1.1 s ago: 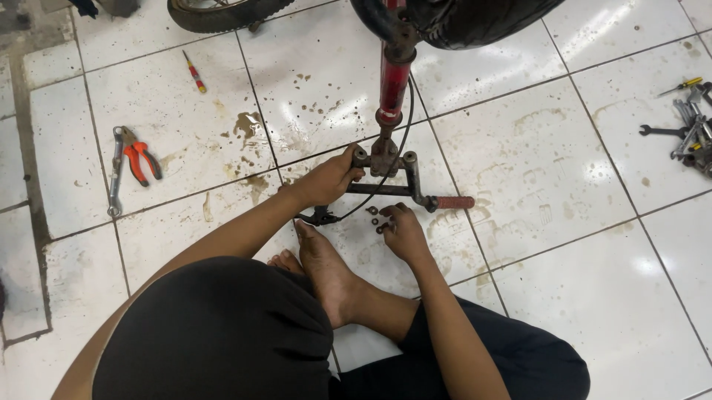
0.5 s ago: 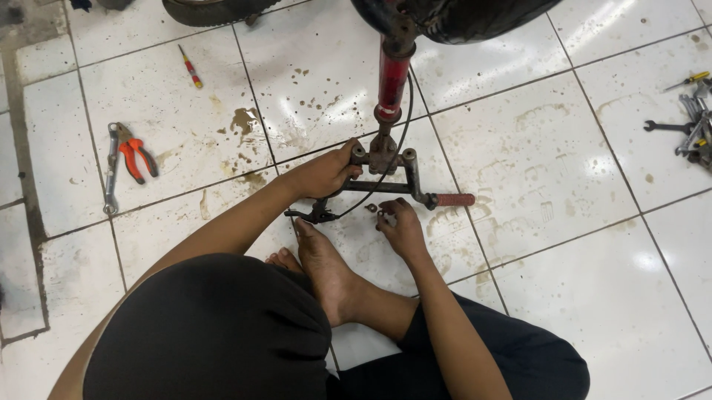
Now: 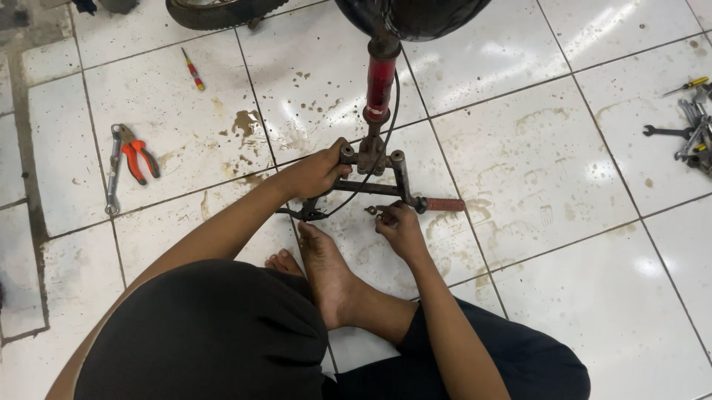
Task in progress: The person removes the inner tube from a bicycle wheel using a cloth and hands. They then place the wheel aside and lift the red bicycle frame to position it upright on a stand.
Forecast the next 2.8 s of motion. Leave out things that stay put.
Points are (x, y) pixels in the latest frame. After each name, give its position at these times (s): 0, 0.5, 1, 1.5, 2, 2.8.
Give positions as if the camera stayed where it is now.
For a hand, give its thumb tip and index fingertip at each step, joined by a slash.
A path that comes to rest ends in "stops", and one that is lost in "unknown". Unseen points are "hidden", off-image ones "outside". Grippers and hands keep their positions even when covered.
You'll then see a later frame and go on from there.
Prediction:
red bicycle: (379, 82) (377, 82) (375, 83) (375, 82) (376, 72) (333, 37)
left hand: (348, 169)/(348, 161) (348, 166)/(346, 164) (346, 164)/(346, 163) (343, 164)/(342, 159) (300, 136)/(310, 122) unknown
right hand: (377, 219)/(378, 211) (377, 223)/(377, 214) (382, 234)/(376, 217) (380, 232)/(378, 226) (385, 230)/(383, 226) (425, 184)/(484, 99)

